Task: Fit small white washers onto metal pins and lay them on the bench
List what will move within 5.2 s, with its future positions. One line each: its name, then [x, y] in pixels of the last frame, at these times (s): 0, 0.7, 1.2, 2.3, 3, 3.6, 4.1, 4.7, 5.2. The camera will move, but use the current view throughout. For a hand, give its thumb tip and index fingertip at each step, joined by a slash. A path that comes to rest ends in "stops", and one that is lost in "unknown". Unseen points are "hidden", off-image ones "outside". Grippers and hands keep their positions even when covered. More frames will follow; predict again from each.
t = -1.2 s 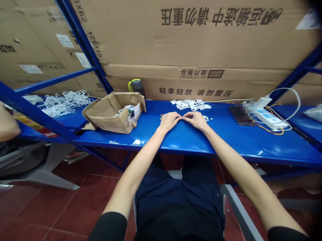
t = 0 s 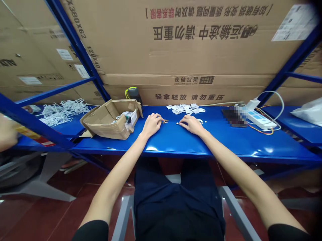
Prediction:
metal pin: hidden hidden hidden [171, 123] [176, 120] stops
left hand: [160, 121]/[164, 122] [164, 123]/[164, 124] [164, 123]/[164, 124] [169, 123]/[169, 124] [175, 119]/[175, 121] stops
right hand: [180, 124]/[179, 124] [180, 122]/[179, 123] [183, 121]/[180, 122] [188, 124]/[187, 126] [178, 120]/[178, 119] [178, 120]/[179, 122] [178, 120]/[179, 122] [178, 121]/[178, 125] [178, 121]/[176, 122]

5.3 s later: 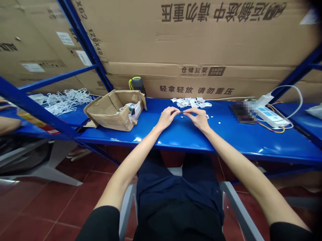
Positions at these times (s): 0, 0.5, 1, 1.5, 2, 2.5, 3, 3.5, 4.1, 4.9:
left hand: [179, 111]/[180, 113] [181, 112]/[180, 114] [182, 114]/[180, 114] [181, 113]/[180, 113] [177, 111]/[178, 108] [165, 112]/[168, 112] [168, 115]/[168, 116] [169, 115]/[169, 116] [176, 119]/[175, 121] [175, 123]/[175, 124]
right hand: [183, 113]/[183, 113] [183, 114]/[184, 112] [183, 113]/[182, 113] [183, 112]/[183, 113] [185, 111]/[184, 113] [184, 114]/[182, 116] [185, 114]/[183, 115] [204, 113]/[202, 114] [205, 115]/[205, 117] [191, 116]/[190, 117]

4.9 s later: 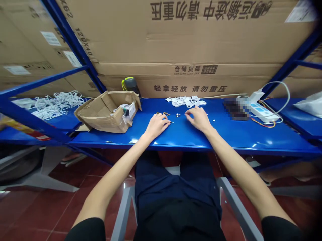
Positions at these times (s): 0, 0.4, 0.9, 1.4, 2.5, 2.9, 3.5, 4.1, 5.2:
metal pin: [172, 122] [172, 123] [172, 123] [178, 112] [179, 116] [178, 115] [180, 110] [178, 113] [178, 113]
small white washer: hidden hidden [176, 121] [182, 112] [179, 116] [179, 115] [180, 110] [177, 113] [177, 113]
left hand: [170, 123]/[170, 123] [170, 123]/[171, 123] [171, 122]/[171, 121] [177, 112]/[178, 109] [181, 117]/[179, 114] [179, 116]/[178, 113] [172, 113]/[176, 111] [166, 115]/[169, 115] [164, 115]/[167, 115]
right hand: [186, 115]/[186, 116] [179, 122]/[177, 123] [178, 122]/[176, 123] [182, 113]/[182, 112] [180, 116]/[180, 117] [179, 114]/[179, 116] [182, 110]/[181, 112] [179, 112]/[178, 114] [201, 114]/[198, 113]

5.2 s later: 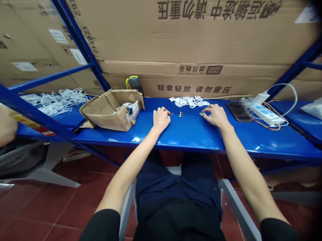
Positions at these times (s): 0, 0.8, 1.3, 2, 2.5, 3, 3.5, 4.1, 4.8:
metal pin: [172, 114] [175, 114] [177, 108] [176, 107] [177, 110] stops
left hand: [167, 115]/[170, 115] [172, 111]/[172, 113] [175, 107]/[176, 110] [175, 109]/[175, 109] [177, 111]/[176, 113] [176, 110]/[175, 111] [176, 108]/[175, 111] [178, 109]/[177, 110] [178, 111]/[177, 112]
right hand: [204, 114]/[202, 114] [200, 114]/[199, 114] [180, 109]/[181, 109] [178, 107]/[178, 106] [177, 111]/[177, 111] [178, 112]/[179, 110] [178, 110]/[179, 109] [180, 109]/[181, 107] [177, 111]/[178, 111]

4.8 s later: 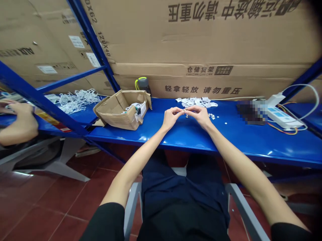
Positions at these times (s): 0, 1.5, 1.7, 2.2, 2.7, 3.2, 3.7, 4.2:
left hand: [186, 111]/[184, 113] [176, 115]/[180, 114] [176, 116]/[180, 114] [182, 125]/[182, 120] [185, 130]/[183, 121] unknown
right hand: [185, 112]/[185, 111] [189, 112]/[188, 112] [188, 112]/[188, 112] [194, 117]/[191, 113] [193, 133]/[195, 123] [193, 133]/[195, 123] [197, 129]/[195, 123] [211, 125]/[209, 120]

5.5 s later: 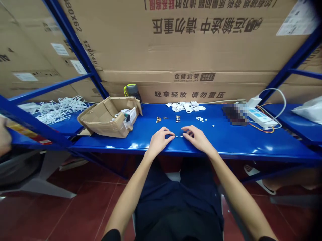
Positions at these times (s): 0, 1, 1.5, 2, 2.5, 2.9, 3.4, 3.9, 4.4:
metal pin: [177, 137] [155, 121] [173, 134] [174, 138] [176, 136] stops
left hand: [174, 136]/[175, 135] [153, 123]/[154, 122] [170, 134]/[171, 135] [171, 138]/[172, 140] [173, 137]/[174, 137] [175, 136]/[176, 137] stops
right hand: [184, 133]/[181, 129] [142, 139]/[138, 129] [183, 137]/[181, 132] [181, 136]/[178, 137] [181, 136]/[179, 134] [180, 136]/[180, 133] [180, 137]/[181, 135] [180, 137]/[179, 133] [179, 138]/[180, 136]

